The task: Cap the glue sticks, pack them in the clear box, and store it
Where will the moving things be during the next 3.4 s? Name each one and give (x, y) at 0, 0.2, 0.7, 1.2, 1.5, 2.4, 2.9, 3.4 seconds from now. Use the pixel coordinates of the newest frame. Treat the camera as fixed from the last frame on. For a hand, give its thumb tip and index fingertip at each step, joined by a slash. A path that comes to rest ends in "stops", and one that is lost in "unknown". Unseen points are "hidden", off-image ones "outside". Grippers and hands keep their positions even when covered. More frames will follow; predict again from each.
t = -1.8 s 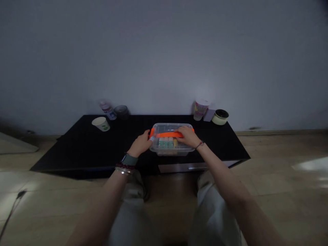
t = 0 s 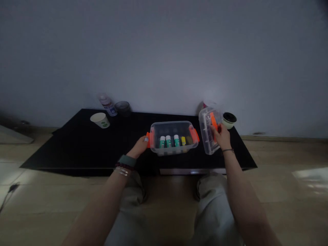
clear plastic box with orange latches: (169, 136) (165, 132) (163, 131) (162, 130) (153, 128) (158, 129) stops
clear lid with orange handle: (211, 130) (213, 141) stops
green glue stick: (177, 141) (173, 133) (169, 133) (165, 134) (170, 122) (182, 176) (173, 151) hidden
green glue stick: (169, 142) (164, 136) (153, 136) stops
green glue stick: (162, 142) (156, 138) (151, 138) (145, 137) stops
yellow glue stick: (183, 141) (177, 132) (168, 128) stops
white glue stick cap: (176, 137) (171, 129) (168, 129) (162, 130) (177, 114) (188, 133) (193, 141) (192, 138)
white glue stick cap: (168, 137) (162, 132) (150, 131) stops
white glue stick cap: (162, 138) (155, 135) (151, 134) (146, 133) (143, 133) stops
yellow glue stick cap: (183, 138) (175, 129) (168, 125) stops
right hand: (211, 125)/(215, 130) (208, 138)/(213, 139) (174, 124)/(174, 123) (164, 134)/(164, 129) (173, 119)/(177, 115) (217, 139)/(216, 145) (191, 144)/(191, 141) (195, 140)/(195, 139)

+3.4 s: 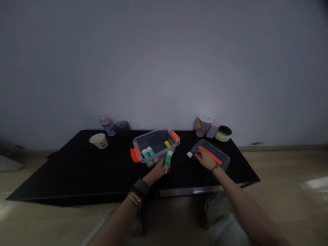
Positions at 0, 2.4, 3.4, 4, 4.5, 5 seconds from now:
clear plastic box with orange latches: (156, 147) (144, 148) stops
green glue stick: (152, 154) (160, 135) (160, 197) (167, 168) (180, 161) (181, 155)
white glue stick cap: (149, 149) (159, 126) hidden (185, 150) stops
right hand: (194, 155)/(194, 154) (158, 141)/(155, 126) unknown

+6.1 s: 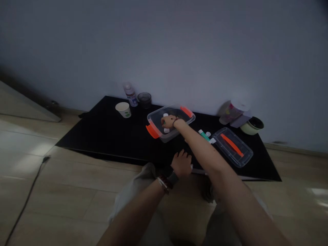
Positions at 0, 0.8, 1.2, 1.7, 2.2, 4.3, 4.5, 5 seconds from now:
green glue stick: hidden (188, 150) (193, 140) (198, 137) stops
green glue stick: (166, 123) (186, 148) (186, 146) (195, 157) (184, 148) (189, 139) (189, 141) (192, 141)
yellow glue stick: (182, 122) (182, 122) (182, 122) (182, 122) (182, 122) (177, 113) (198, 115) (212, 160)
white glue stick cap: (166, 115) (190, 143) (190, 141) (203, 150) (221, 145) hidden (212, 145) (212, 145)
yellow glue stick cap: (181, 119) (181, 119) (181, 119) (181, 119) (181, 119) (176, 106) (204, 108) (213, 122)
left hand: (192, 164)/(192, 156) (189, 153)/(186, 151) (188, 152)/(185, 151) (202, 154)/(197, 161) (190, 147)/(185, 151) (192, 149)/(190, 144) (193, 142)/(187, 131) (217, 161)/(210, 168)
right hand: (166, 128)/(163, 125) (193, 152)/(194, 147) (195, 144)/(197, 143) (195, 145)/(202, 153) (221, 141)/(224, 142) (178, 117)/(173, 110) (193, 121)/(195, 108) (210, 149)/(216, 153)

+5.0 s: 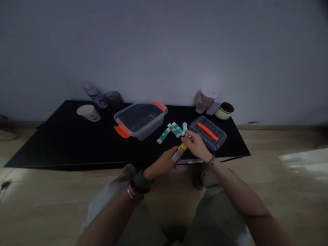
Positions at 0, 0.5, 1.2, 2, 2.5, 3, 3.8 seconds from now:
yellow glue stick: (180, 150) (172, 151) (163, 140) (174, 119) stops
yellow glue stick cap: (180, 112) (191, 122) (160, 131) stops
left hand: (184, 150)/(181, 157) (173, 146)/(176, 158) (168, 143)/(168, 140) (176, 144)/(177, 143) (176, 164)/(178, 163) (139, 140)/(144, 160) (152, 121)/(157, 137)
right hand: (178, 140)/(186, 142) (192, 118)/(194, 118) (162, 138)/(166, 140) (174, 119)/(175, 118) (180, 150)/(179, 149) unknown

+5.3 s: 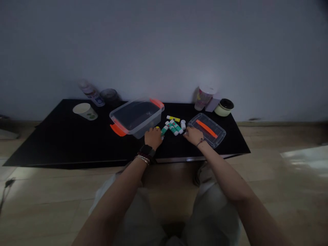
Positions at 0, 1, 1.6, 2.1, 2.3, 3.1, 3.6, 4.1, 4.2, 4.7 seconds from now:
green glue stick: (164, 131) (170, 138) (170, 141) (173, 141) (172, 141) (174, 142) (174, 145) (174, 145) (175, 144) (173, 140)
left hand: (164, 136)/(161, 133) (172, 140)/(171, 140) (172, 136)/(175, 145) (178, 141)/(173, 147) (176, 141)/(173, 146) (177, 143)/(175, 143) (180, 144)/(177, 148) (178, 143)/(177, 148) (178, 145)/(176, 142) (176, 138)/(176, 144)
right hand: (184, 135)/(186, 132) (184, 130)/(183, 129) (181, 135)/(179, 130) (180, 129)/(182, 135) stops

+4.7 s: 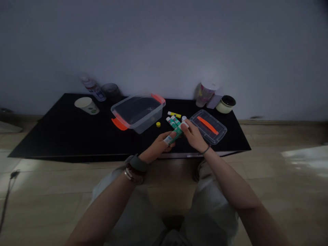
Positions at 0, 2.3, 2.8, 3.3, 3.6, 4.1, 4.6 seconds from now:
green glue stick: (174, 134) (141, 123) (135, 124) stops
white glue stick cap: (183, 126) hidden (131, 120) stops
left hand: (177, 132)/(177, 139) (147, 112)/(143, 110) unknown
right hand: (181, 124)/(183, 131) (176, 134)/(175, 130) (180, 127)/(180, 125) (171, 132)/(172, 130) (167, 125)/(170, 131) (185, 123)/(183, 119) (187, 125)/(187, 122)

